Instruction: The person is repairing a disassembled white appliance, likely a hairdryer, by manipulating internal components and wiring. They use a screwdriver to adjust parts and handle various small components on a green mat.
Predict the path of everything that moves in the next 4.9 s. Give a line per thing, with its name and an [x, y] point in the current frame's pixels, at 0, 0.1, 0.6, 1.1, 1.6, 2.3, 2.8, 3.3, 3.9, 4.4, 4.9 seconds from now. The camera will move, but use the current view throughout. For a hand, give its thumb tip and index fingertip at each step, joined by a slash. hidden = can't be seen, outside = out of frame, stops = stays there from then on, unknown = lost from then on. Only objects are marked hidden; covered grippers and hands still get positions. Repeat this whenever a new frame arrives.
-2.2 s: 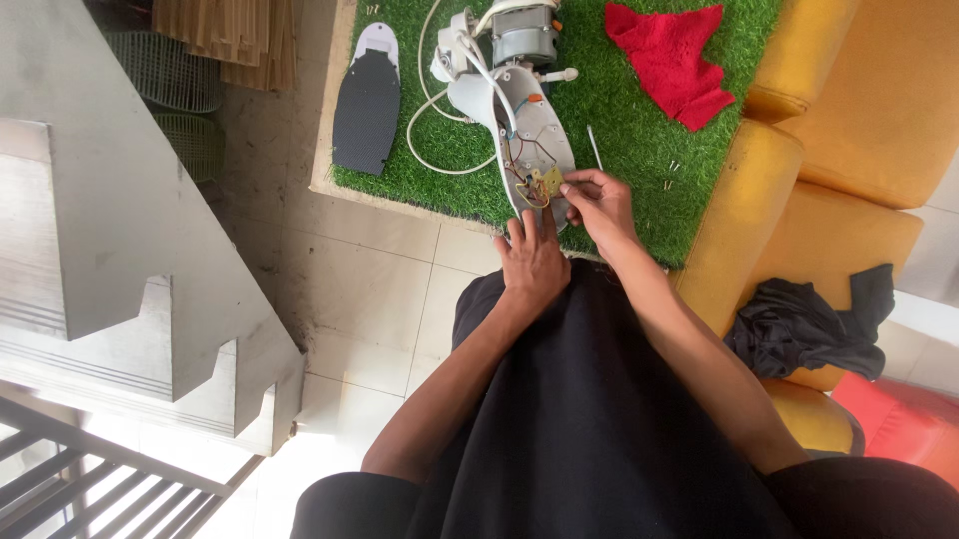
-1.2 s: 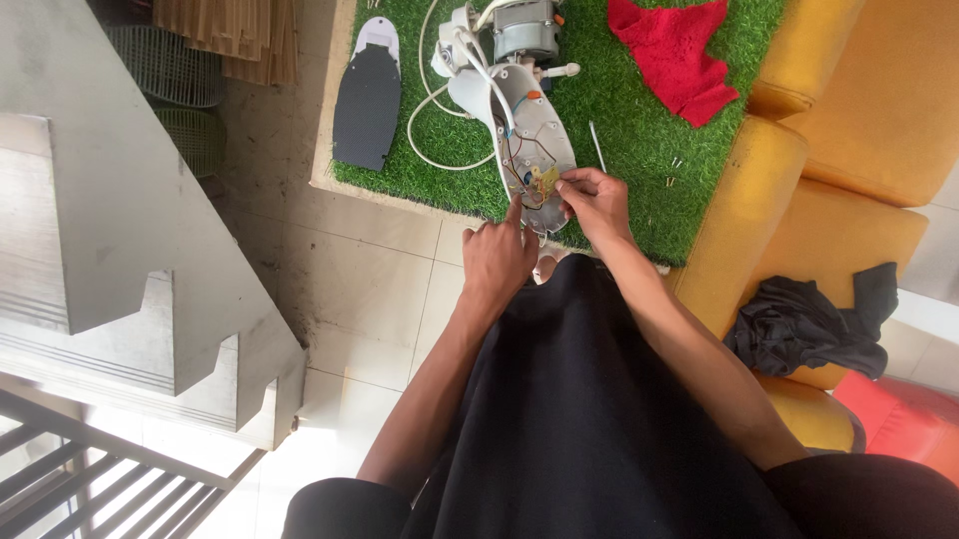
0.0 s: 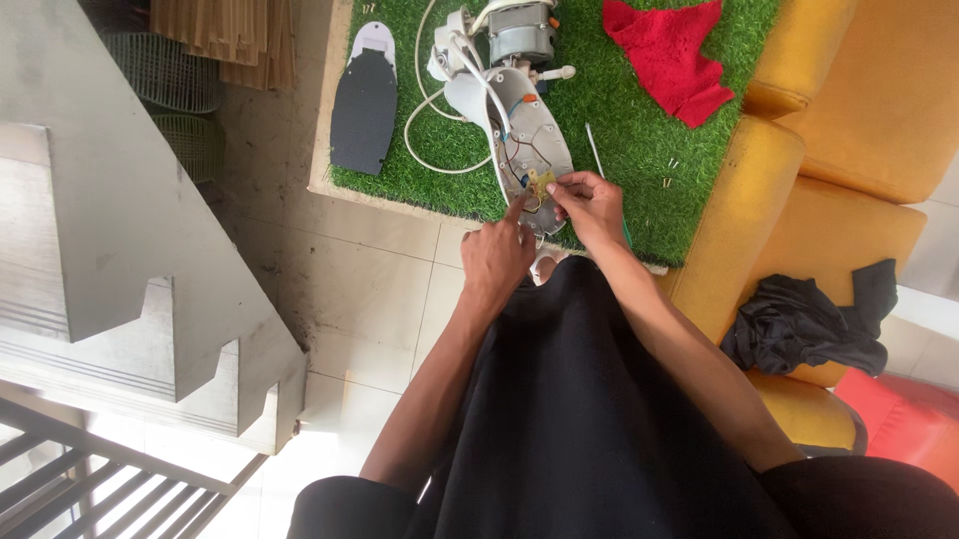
white plastic appliance housing: [526, 144] [526, 145] [523, 146] [518, 145] [518, 148] [517, 141] [513, 152] [500, 161] [504, 151] [488, 154] [494, 144]
small yellow circuit board: [541, 184] [541, 184] [539, 184] [537, 186] [559, 171] [545, 199] [545, 195] [545, 185] [551, 170] [560, 153] [532, 151]
left hand: [524, 228]/[518, 190] [523, 234]/[515, 194] [530, 222]/[527, 199] [523, 213]/[526, 204] [500, 194]/[487, 181] [477, 85]/[470, 71] [487, 111]/[475, 79] [468, 91]/[473, 56] [486, 169]/[439, 139] [443, 152]/[486, 132] [446, 140]/[493, 126]
right hand: [550, 187]/[555, 184] [549, 187]/[555, 184] [546, 186]/[553, 183] [545, 190]/[550, 185] [572, 177]/[573, 171] [552, 205]/[541, 186] [552, 200]/[541, 180] [554, 189]/[544, 170] [557, 173]/[551, 152] [569, 157]/[567, 128] [522, 213]/[509, 162]

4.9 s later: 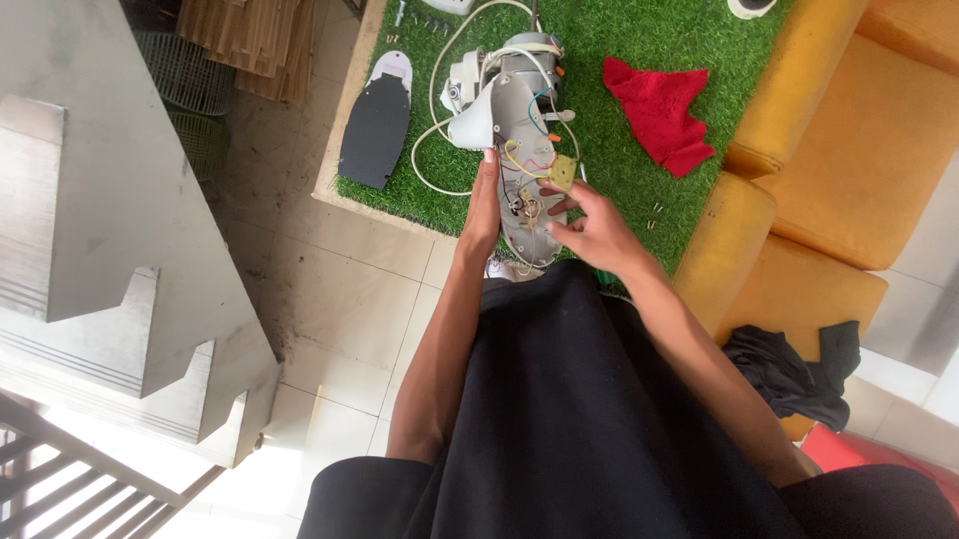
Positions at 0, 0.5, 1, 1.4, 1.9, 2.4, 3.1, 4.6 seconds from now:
white plastic appliance housing: [524, 162] [530, 152] [534, 156] [528, 169] [537, 163] [540, 163] [539, 165] [555, 166]
small yellow circuit board: [562, 171] [543, 188] [559, 178] [604, 151] [597, 168] stops
cream plastic switch body: [526, 207] [526, 207] [526, 207] [526, 207] [539, 210] [540, 211] [537, 209] [552, 212]
small round switch rotor: hidden hidden hidden [528, 217] [542, 215] [543, 214] [544, 215] [692, 195]
left hand: [485, 152]/[525, 146] [498, 151]/[516, 148] [503, 155]/[518, 151] [492, 161]/[502, 152] [506, 162]/[521, 154] [509, 160]/[523, 155] [509, 161]/[523, 159] [536, 172]/[539, 159]
right hand: [547, 227]/[539, 179] [528, 219]/[529, 194] [524, 211]/[524, 197] [569, 179]/[560, 159] [531, 230]/[545, 193] [535, 233]/[543, 189] [538, 224]/[546, 204] [689, 206]/[699, 193]

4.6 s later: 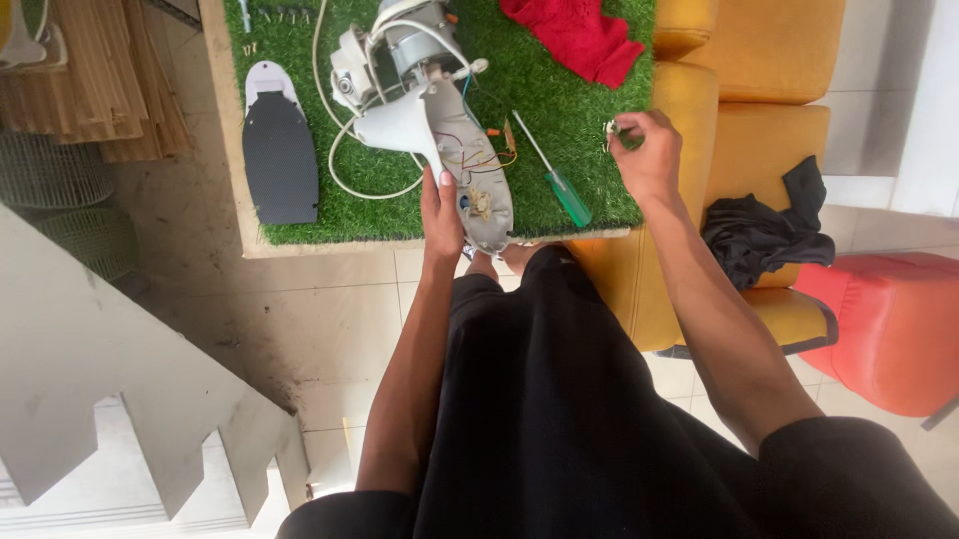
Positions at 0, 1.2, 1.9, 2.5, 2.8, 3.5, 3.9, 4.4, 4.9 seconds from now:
small round switch rotor: [611, 127] [603, 105] stops
right hand: [614, 136]/[618, 121] [473, 213]/[476, 194] [473, 216]/[479, 195] [477, 215]/[477, 193] [487, 211]/[488, 197] [480, 215]/[488, 201] [479, 212]/[478, 198] [481, 215]/[480, 184] [479, 210]/[481, 187]

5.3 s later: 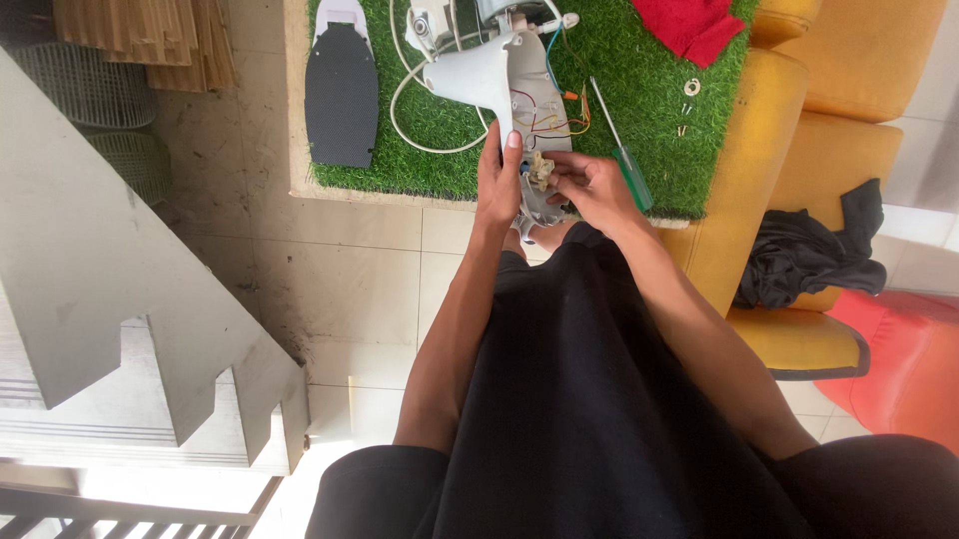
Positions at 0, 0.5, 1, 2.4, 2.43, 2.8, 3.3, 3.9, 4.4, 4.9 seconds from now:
white plastic appliance housing: [524, 118] [493, 132] [475, 142] [469, 140] [470, 141] [475, 141] [476, 143] [486, 140] stops
cream plastic switch body: [539, 169] [520, 177] [504, 184] [500, 180] [500, 181] [505, 181] stops
left hand: [513, 134]/[515, 112] [442, 141]/[499, 124] [458, 162]/[485, 146] [452, 161]/[480, 143] [452, 161]/[479, 145] [459, 162]/[482, 146] [456, 165]/[482, 149] [466, 162]/[492, 148] stops
right hand: [554, 180]/[544, 159] [547, 184]/[532, 165] [527, 188]/[513, 172] [535, 191]/[514, 171] [535, 190]/[513, 172] [532, 190]/[515, 168] [544, 197]/[520, 176] [522, 186]/[520, 173] stops

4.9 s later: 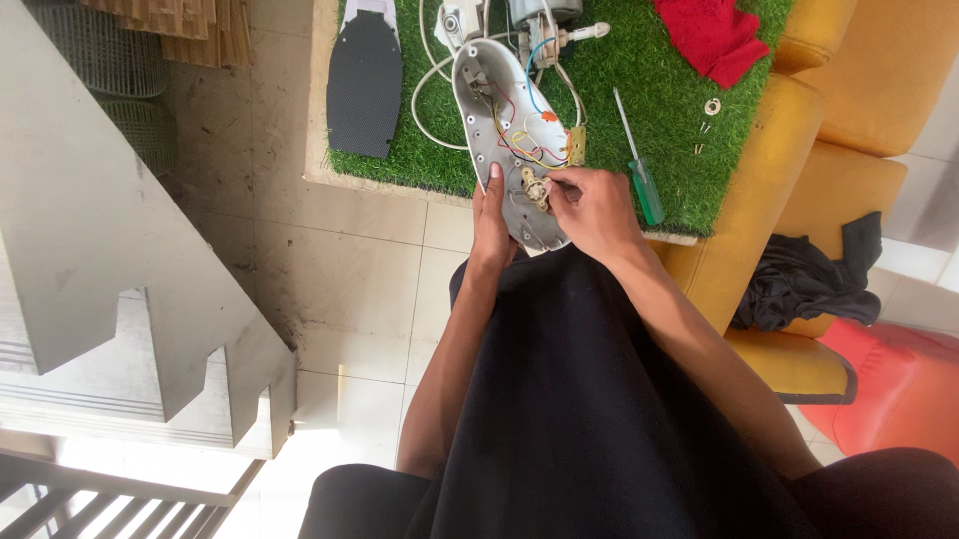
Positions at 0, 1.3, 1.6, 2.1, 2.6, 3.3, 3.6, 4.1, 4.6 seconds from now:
left hand: [493, 166]/[515, 152] [501, 167]/[522, 152] [510, 170]/[522, 152] [508, 205]/[505, 179] [522, 201]/[515, 186] [523, 197]/[517, 185] [527, 199]/[519, 183] stops

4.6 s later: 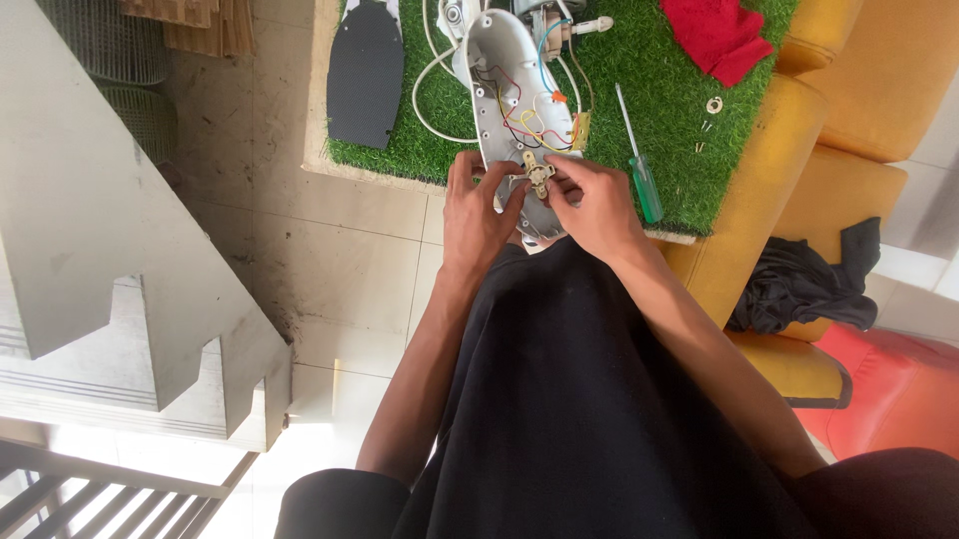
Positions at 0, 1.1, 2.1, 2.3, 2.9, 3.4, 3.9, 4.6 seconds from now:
white plastic appliance housing: [518, 123] [507, 125] [507, 124] [498, 124] stops
cream plastic switch body: [536, 174] [516, 173] stops
left hand: [526, 189]/[515, 168] [517, 199]/[504, 181] [517, 194]/[481, 162] [516, 191]/[481, 168] [526, 188]/[496, 180] [522, 190]/[492, 185] [520, 189]/[491, 179] [520, 191]/[490, 168]
right hand: [551, 186]/[545, 156] [531, 186]/[529, 160] [529, 185]/[528, 158] [528, 190]/[530, 158] [559, 167]/[541, 157] [555, 174]/[538, 153] stops

